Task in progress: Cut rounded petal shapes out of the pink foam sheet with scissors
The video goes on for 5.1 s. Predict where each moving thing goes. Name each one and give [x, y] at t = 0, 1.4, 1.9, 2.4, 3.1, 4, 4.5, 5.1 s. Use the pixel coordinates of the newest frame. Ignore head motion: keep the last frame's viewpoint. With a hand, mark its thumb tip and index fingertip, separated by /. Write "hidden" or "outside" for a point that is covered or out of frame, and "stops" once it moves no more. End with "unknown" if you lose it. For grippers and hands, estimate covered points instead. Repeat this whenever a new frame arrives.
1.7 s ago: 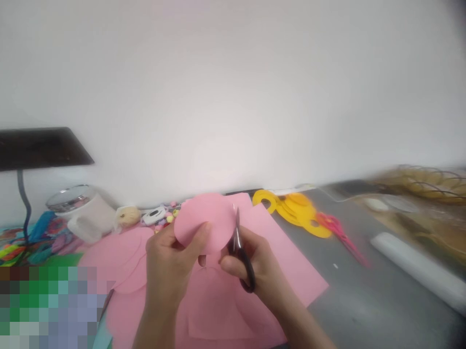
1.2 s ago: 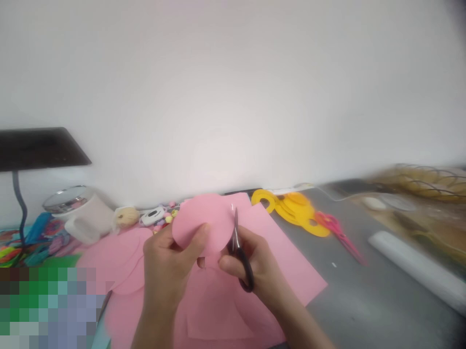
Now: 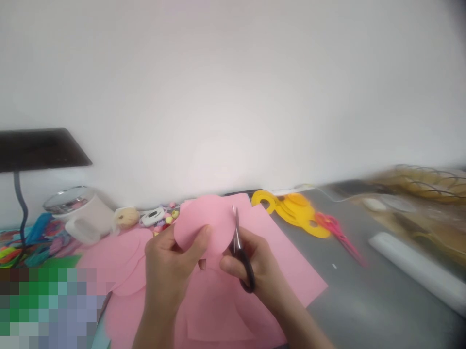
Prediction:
black-handled scissors: [239, 249] [250, 237] [251, 236] [284, 236] [274, 228] [254, 254] [239, 273] [222, 273]
round pink foam petal: [205, 225] [185, 215] [154, 236] [154, 236] [154, 236] [154, 236] [154, 236] hidden
pink foam sheet with traced outlines: [218, 296] [218, 296] [218, 296] [224, 291] [171, 188] [180, 197] [185, 202] [136, 212]
left hand: [209, 231]/[198, 257] [190, 218]/[184, 234] [164, 226]/[165, 226] [236, 267]/[239, 249] [205, 227]/[198, 242] [214, 221]/[193, 194] unknown
right hand: [213, 265]/[232, 260] [229, 235]/[232, 228] [231, 232]/[233, 228] [270, 220]/[266, 237] [260, 215]/[255, 216] unknown

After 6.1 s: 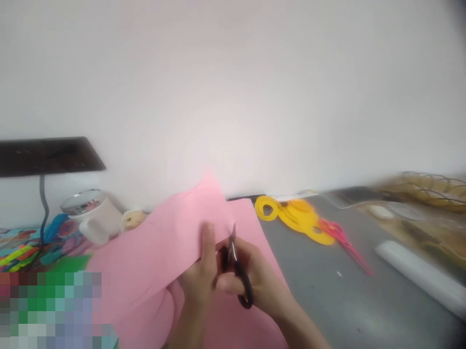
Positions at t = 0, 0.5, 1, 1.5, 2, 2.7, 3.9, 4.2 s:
black-handled scissors: [236, 264] [233, 264] [236, 257] [239, 253] [237, 251] [242, 250] stops
pink foam sheet with traced outlines: [171, 236] [170, 232] [174, 242] [175, 243] [177, 240] [181, 236] stops
right hand: [213, 291]/[216, 257] [212, 303]/[213, 269] [213, 288]/[221, 251] [220, 265]/[222, 252] [216, 262]/[222, 254] [224, 262]/[234, 257] [217, 255]/[238, 259] [218, 256]/[237, 258]

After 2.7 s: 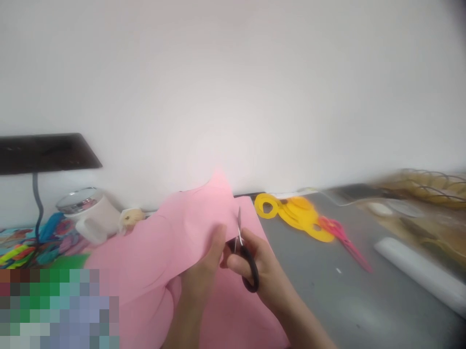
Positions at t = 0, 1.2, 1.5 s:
right hand: [223, 261]/[233, 256] [216, 255]/[237, 258] [217, 255]/[236, 257]

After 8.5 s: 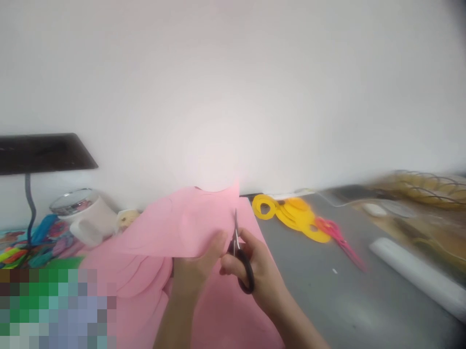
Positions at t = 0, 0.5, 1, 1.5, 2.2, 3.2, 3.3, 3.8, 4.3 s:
pink foam sheet with traced outlines: [182, 224] [183, 223] [185, 222] [186, 221] [189, 220] stops
right hand: [212, 258]/[226, 248] [212, 262]/[227, 242] [211, 262]/[227, 248] [211, 264]/[225, 249] stops

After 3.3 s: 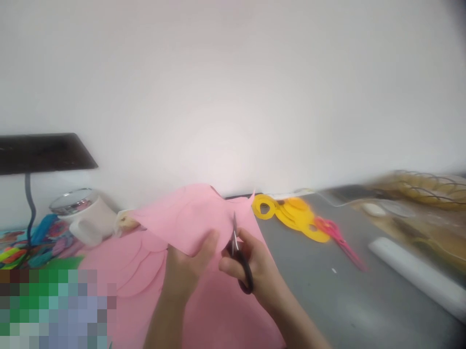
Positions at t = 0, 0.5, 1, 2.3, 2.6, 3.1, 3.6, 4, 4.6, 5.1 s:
pink foam sheet with traced outlines: [189, 218] [190, 219] [191, 220] [201, 221] [199, 220] stops
left hand: [217, 229]/[201, 209] [218, 231]/[200, 209] [214, 225]/[203, 209] [236, 252]/[228, 236] [228, 230]/[220, 238] [223, 228]/[208, 226] [223, 228]/[205, 224] [218, 226]/[201, 220] [226, 229]/[212, 227] [226, 229]/[217, 236]

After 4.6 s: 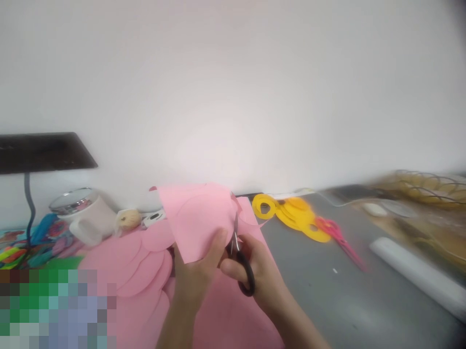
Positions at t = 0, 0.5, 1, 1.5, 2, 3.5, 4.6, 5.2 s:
left hand: [226, 229]/[213, 227] [226, 229]/[217, 237] [224, 228]/[216, 226] [225, 227]/[224, 240] [223, 228]/[219, 239] [222, 228]/[214, 229] [224, 226]/[213, 225] [223, 227]/[211, 221]
right hand: [211, 270]/[229, 255] [212, 268]/[230, 257] [211, 271]/[228, 256] [212, 271]/[229, 252] [211, 270]/[227, 248] [208, 268]/[225, 248] stops

